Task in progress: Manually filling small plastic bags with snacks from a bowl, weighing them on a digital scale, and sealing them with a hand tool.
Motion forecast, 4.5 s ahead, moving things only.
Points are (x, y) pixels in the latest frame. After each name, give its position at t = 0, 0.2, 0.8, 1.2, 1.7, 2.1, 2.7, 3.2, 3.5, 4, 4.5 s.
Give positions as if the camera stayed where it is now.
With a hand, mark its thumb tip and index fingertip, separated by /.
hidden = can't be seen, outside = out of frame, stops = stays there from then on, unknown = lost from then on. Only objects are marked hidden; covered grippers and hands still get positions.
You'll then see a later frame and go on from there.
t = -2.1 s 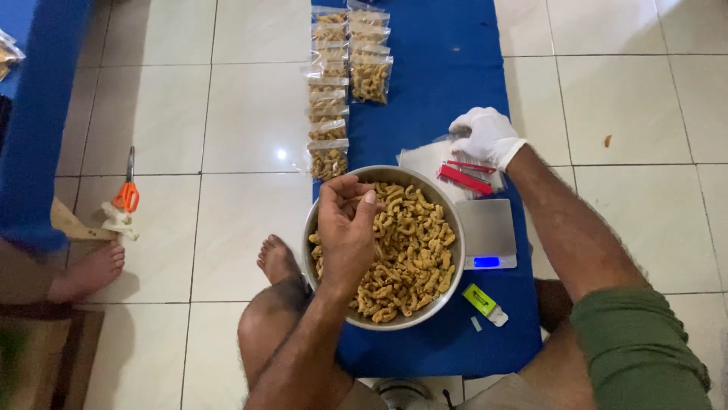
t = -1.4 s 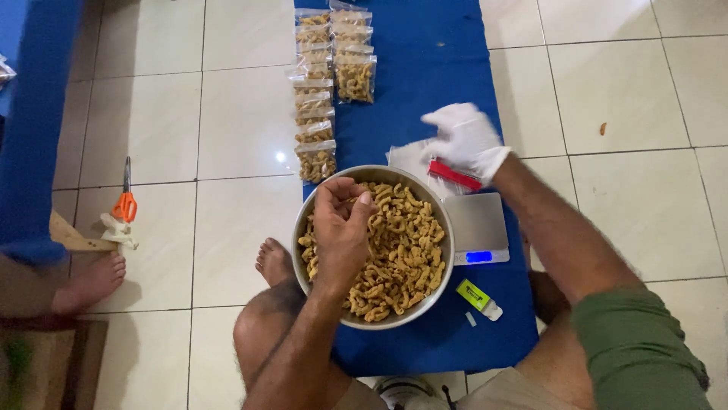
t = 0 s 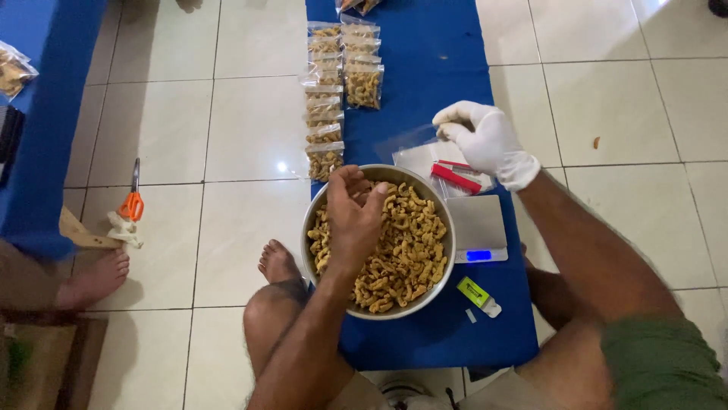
small clear plastic bag: (412, 141) (414, 162) (420, 182) (409, 180) (423, 195) (423, 195) (428, 199) (412, 204) (404, 213) (400, 218) (408, 224)
left hand: (381, 184)/(358, 169) (396, 185)/(361, 163) (384, 182)/(385, 178) (389, 181)/(354, 158) (406, 193)/(418, 193) (410, 196)/(406, 205) (415, 198)/(417, 215) (405, 209)/(397, 209) (393, 221)/(388, 195) (397, 230)/(397, 199) (419, 234)/(417, 205)
right hand: (446, 129)/(434, 123) (444, 151)/(430, 147) (450, 194)/(446, 152) (434, 192)/(439, 162) (410, 210)/(413, 177) (411, 216)/(415, 181) (413, 229)/(415, 187) (440, 212)/(414, 215) (422, 238)/(416, 241) (424, 236)/(414, 234) (420, 253)/(422, 247)

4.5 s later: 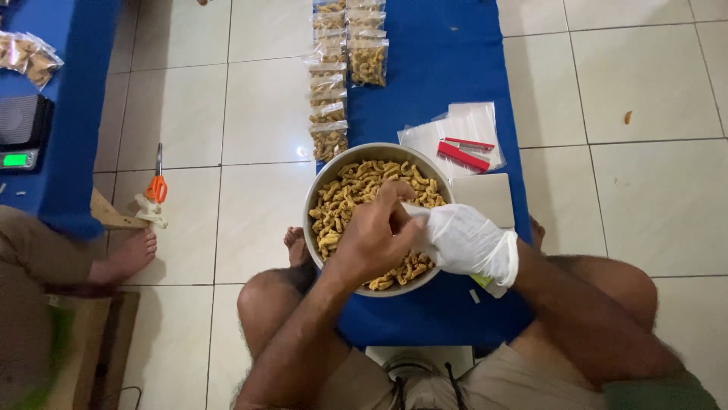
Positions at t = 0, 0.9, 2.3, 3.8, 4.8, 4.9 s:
small clear plastic bag: (407, 212) (378, 190) (367, 186) (366, 187) (384, 193) (395, 197)
left hand: (416, 221)/(413, 192) (375, 204)/(368, 170) (372, 204)/(363, 166) (386, 200)/(367, 161) (394, 212)/(382, 167) (402, 220)/(390, 172)
right hand: (420, 241)/(423, 235) (409, 242)/(404, 211) (418, 201)/(406, 184) (397, 254)/(391, 218) (427, 176)/(428, 160) (433, 170)/(433, 154)

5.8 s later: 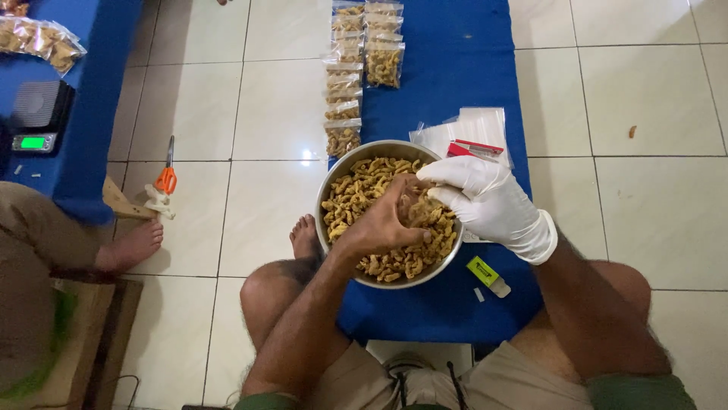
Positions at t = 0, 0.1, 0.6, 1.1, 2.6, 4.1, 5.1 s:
small clear plastic bag: (422, 208) (420, 207) (411, 211) (392, 175) (415, 189) (388, 181) (394, 190)
left hand: (434, 237)/(429, 187) (435, 232)/(427, 182) (413, 236)/(411, 202) (401, 192)/(384, 174) (392, 185)/(389, 186) (399, 195)/(392, 196) (406, 204)/(398, 191)
right hand: (425, 194)/(420, 174) (422, 204)/(419, 181) (429, 200)/(426, 197) (403, 242)/(405, 211) (435, 188)/(429, 164) (426, 210)/(412, 202) (441, 185)/(440, 163)

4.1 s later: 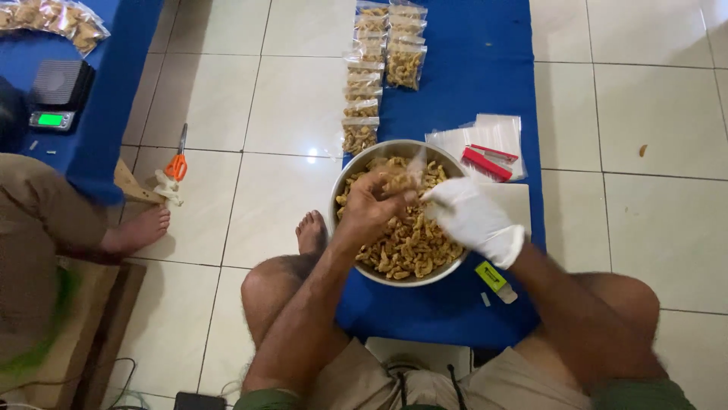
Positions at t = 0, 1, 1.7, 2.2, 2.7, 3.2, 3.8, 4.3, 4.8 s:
small clear plastic bag: (402, 178) (406, 188) (411, 179) (393, 168) (394, 172) (406, 177) (439, 202) (432, 199) (431, 204)
left hand: (412, 192)/(404, 193) (418, 202)/(411, 188) (421, 196)/(409, 189) (396, 182)/(396, 161) (402, 184)/(402, 166) (411, 191)/(406, 174) (437, 221)/(443, 200) (449, 223)/(434, 183) (442, 225)/(442, 204)
right hand: (437, 209)/(423, 200) (456, 185)/(457, 163) (438, 197)/(433, 191) (414, 244)/(417, 234) (414, 253)/(414, 242) (437, 205)/(433, 195) (455, 181)/(454, 164) (449, 185)/(450, 176) (445, 216)/(433, 193)

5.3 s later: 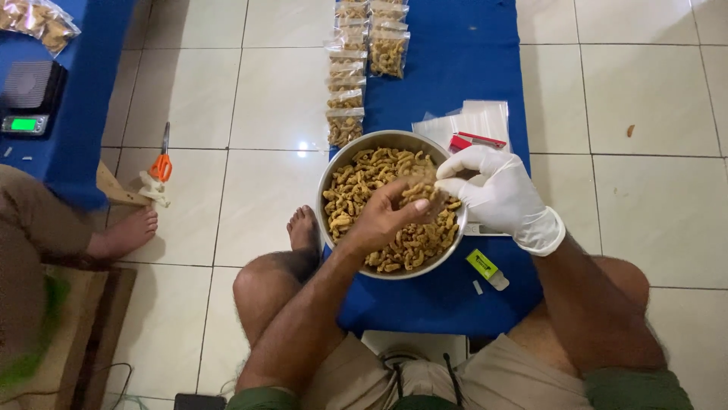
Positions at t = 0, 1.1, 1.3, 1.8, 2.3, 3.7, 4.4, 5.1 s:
left hand: (424, 200)/(434, 180) (431, 209)/(426, 185) (431, 208)/(427, 185) (433, 209)/(427, 182) (437, 213)/(430, 183) (439, 221)/(433, 195) (429, 193)/(429, 186) (423, 175)/(427, 191)
right hand: (441, 186)/(438, 177) (439, 197)/(440, 189) (441, 203)/(439, 191) (435, 213)/(419, 189) (436, 213)/(427, 201) (430, 217)/(421, 186) (451, 184)/(440, 157) (449, 183)/(443, 171)

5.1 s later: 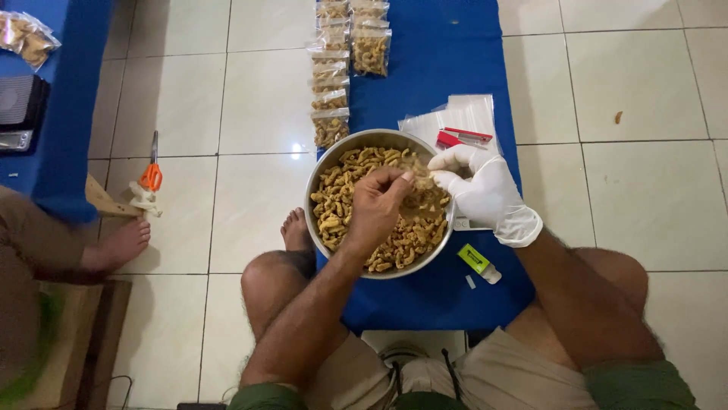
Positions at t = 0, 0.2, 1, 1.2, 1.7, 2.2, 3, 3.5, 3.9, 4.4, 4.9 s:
small clear plastic bag: (423, 191) (423, 194) (481, 168) (479, 177) (466, 186) (466, 186) (466, 186) (466, 186) (466, 186) (466, 185) (458, 164)
left hand: (410, 171)/(416, 187) (416, 174)/(422, 179) (401, 163)/(404, 158) (399, 162)/(400, 158) (397, 163)/(399, 160) (376, 151)/(377, 147) (355, 151)/(358, 146) (356, 151)/(359, 147) (363, 154)/(366, 150) (368, 154)/(369, 150) (450, 196)/(414, 144)
right hand: (437, 178)/(431, 166) (428, 185)/(429, 163) (496, 144)/(492, 138) (487, 153)/(486, 145) (482, 157)/(485, 136) (512, 165)/(510, 152) (497, 152)/(500, 152) (485, 145)/(481, 133) (475, 147)/(472, 134) (478, 151)/(475, 149) (472, 156)/(473, 148)

